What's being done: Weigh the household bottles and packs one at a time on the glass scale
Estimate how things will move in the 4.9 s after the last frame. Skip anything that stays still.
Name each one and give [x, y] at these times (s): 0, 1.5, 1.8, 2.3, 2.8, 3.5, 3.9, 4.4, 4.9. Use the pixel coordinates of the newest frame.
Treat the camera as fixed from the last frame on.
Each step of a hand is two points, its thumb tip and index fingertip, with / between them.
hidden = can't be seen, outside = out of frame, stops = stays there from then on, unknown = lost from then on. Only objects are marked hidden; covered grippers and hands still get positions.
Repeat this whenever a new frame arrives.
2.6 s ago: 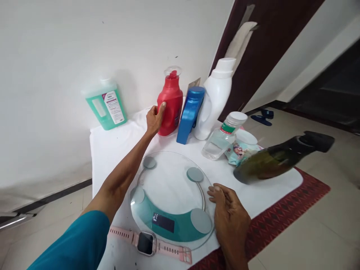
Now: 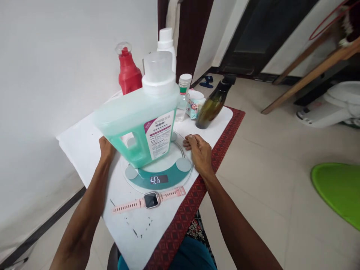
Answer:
translucent jug of green liquid: [143, 124] [152, 70] [162, 77] [157, 91] stops
dark olive pump bottle: [213, 106] [213, 106] [213, 106] [213, 106] [213, 106] [213, 106] [218, 108] [168, 131] [153, 140]
left hand: [116, 126]/[113, 137] [117, 57]/[99, 100] [140, 59]/[128, 86] [136, 73]/[139, 91] [127, 85]/[130, 99] [120, 130]/[129, 139] stops
right hand: [189, 132]/[185, 141] [192, 130]/[188, 145] [192, 131]/[192, 149] [189, 132]/[189, 149] [191, 130]/[187, 146] [201, 108]/[228, 101] [207, 107]/[219, 104] [153, 139]/[163, 129] [139, 157]/[147, 135]

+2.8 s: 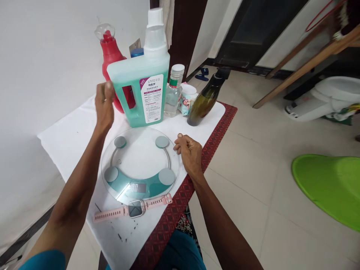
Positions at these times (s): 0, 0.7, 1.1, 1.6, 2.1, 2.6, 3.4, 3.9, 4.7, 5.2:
dark olive pump bottle: [205, 100] [205, 100] [208, 105] [152, 133] [137, 142] [143, 136] [122, 133] [48, 105] [41, 103] [41, 103]
left hand: [107, 79]/[113, 95] [102, 131]/[115, 139] [101, 132]/[113, 141] [104, 131]/[114, 142] [104, 130]/[114, 141] [106, 132]/[113, 140] [136, 144]/[115, 127] [68, 104]/[45, 105] [106, 95]/[88, 88] [136, 69]/[122, 88]
right hand: [178, 130]/[175, 146] [190, 105]/[217, 98] [196, 104]/[209, 101] [136, 142]/[147, 130] [120, 161]/[131, 137] [169, 113]/[165, 129] [169, 113]/[163, 129] [169, 111]/[163, 128] [171, 111]/[163, 127] [176, 109]/[164, 127]

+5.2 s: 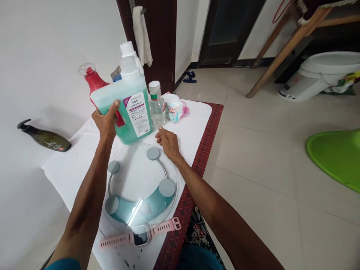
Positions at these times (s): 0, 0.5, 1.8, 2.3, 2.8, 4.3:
translucent jug of green liquid: [126, 107] [87, 113] [110, 152] [110, 152] [110, 152] [57, 125]
left hand: [117, 97]/[109, 114] [51, 122]/[57, 143] unknown
right hand: [161, 123]/[156, 140] [161, 126]/[157, 142] [156, 122]/[158, 140] [155, 124]/[158, 140] [154, 126]/[158, 141] [152, 125]/[154, 140]

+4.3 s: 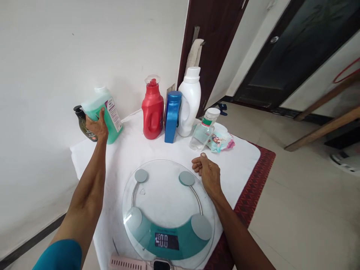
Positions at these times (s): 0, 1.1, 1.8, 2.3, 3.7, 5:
red detergent bottle: [152, 110] [151, 115] [168, 167] [167, 172] [160, 157] [160, 157]
left hand: [99, 106]/[95, 112] [145, 109]/[140, 124] [156, 169]/[124, 183] [153, 185]/[132, 197] [135, 179]/[125, 186] [131, 170]/[127, 178]
right hand: [203, 150]/[192, 164] [209, 150]/[193, 164] [209, 149]/[194, 165] [205, 149]/[194, 165] [185, 163]/[193, 171] [191, 161]/[196, 170]

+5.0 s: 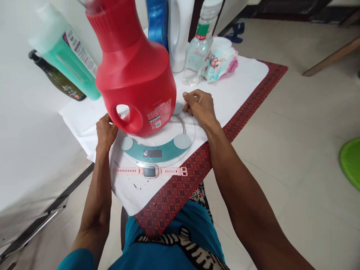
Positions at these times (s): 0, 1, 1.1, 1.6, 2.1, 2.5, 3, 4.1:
red detergent bottle: [135, 81] [42, 91] [41, 96] [48, 90] [48, 86] stops
blue plastic bottle: [157, 22] [157, 22] [157, 22] [157, 22] [157, 22] [157, 33] [149, 39] [141, 97]
left hand: [118, 115]/[115, 122] [37, 96]/[46, 120] [37, 98]/[44, 119] [48, 91]/[53, 106] [69, 68]/[41, 64] [168, 44]/[149, 42] [148, 42]/[138, 41] [81, 94]/[105, 97]

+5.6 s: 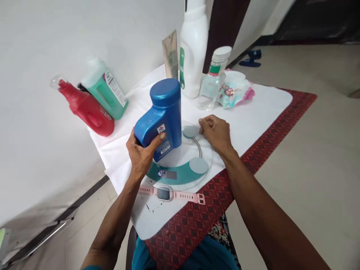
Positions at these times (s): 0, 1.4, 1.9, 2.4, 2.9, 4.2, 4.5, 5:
blue plastic bottle: [161, 122] [108, 110] stops
clear bottle with white cap and green label: [213, 79] [213, 79] [210, 84] [175, 102] [156, 131] [161, 127] [161, 127] [158, 135]
left hand: [162, 130]/[148, 126] [133, 116]/[135, 120] [138, 120]/[140, 125] [139, 122]/[140, 126] [138, 122]/[140, 127] [140, 119]/[139, 125] [131, 113]/[135, 116] [171, 138]/[156, 126]
right hand: [195, 118]/[199, 126] [205, 110]/[212, 108] [201, 68]/[216, 58] [155, 79]/[175, 75] [130, 129]/[145, 116] [189, 102]/[190, 116] [192, 101]/[191, 116] [194, 100]/[189, 115]

